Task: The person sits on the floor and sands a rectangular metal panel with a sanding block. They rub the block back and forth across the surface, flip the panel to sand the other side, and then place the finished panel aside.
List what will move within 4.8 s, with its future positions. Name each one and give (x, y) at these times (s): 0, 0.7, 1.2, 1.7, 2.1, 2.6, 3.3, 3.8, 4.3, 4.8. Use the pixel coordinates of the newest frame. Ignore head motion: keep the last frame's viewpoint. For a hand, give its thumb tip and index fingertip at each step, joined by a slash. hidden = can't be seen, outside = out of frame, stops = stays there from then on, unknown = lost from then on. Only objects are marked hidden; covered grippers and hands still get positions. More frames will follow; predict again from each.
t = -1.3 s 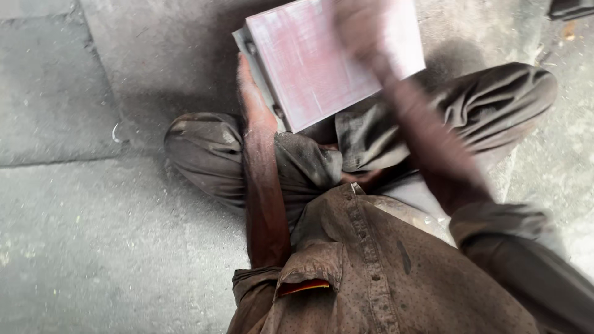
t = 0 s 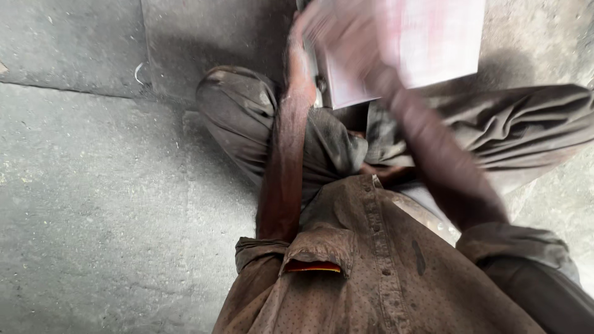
pink rectangular metal panel with bolted bracket: (394, 37) (385, 28) (404, 13) (405, 16) (404, 18) (378, 40) (359, 40) (356, 37) (360, 38) (381, 49)
dark sanding block: hidden hidden (343, 13) outside (351, 62) outside outside outside (358, 83) (340, 91)
left hand: (294, 16)/(305, 21) (293, 9)/(302, 5) (307, 5)/(322, 10) outside (303, 8)/(318, 6) (290, 18)/(305, 19) (273, 25)/(286, 24) (271, 22)/(283, 20) (275, 14)/(297, 5) (285, 6)/outside
right hand: (317, 54)/(323, 0) (399, 75)/(415, 39) (334, 74)/(327, 30) (341, 58)/(337, 13) (352, 103)/(337, 51) outside outside outside (359, 91)/(392, 71) (329, 112)/(353, 79)

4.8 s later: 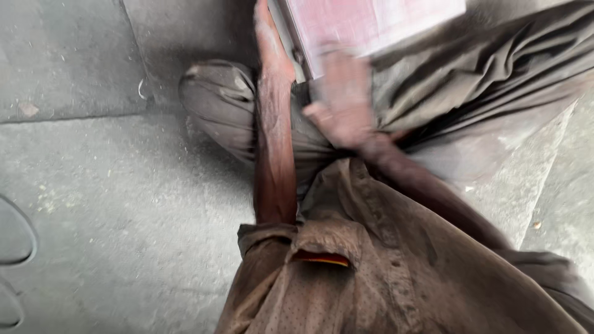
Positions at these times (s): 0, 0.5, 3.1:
pink rectangular metal panel with bolted bracket: (367, 17) outside outside
dark sanding block: (327, 67) (406, 49) (490, 42)
right hand: (321, 91)/(336, 50) (406, 82)/(403, 34) (489, 53)/(509, 24)

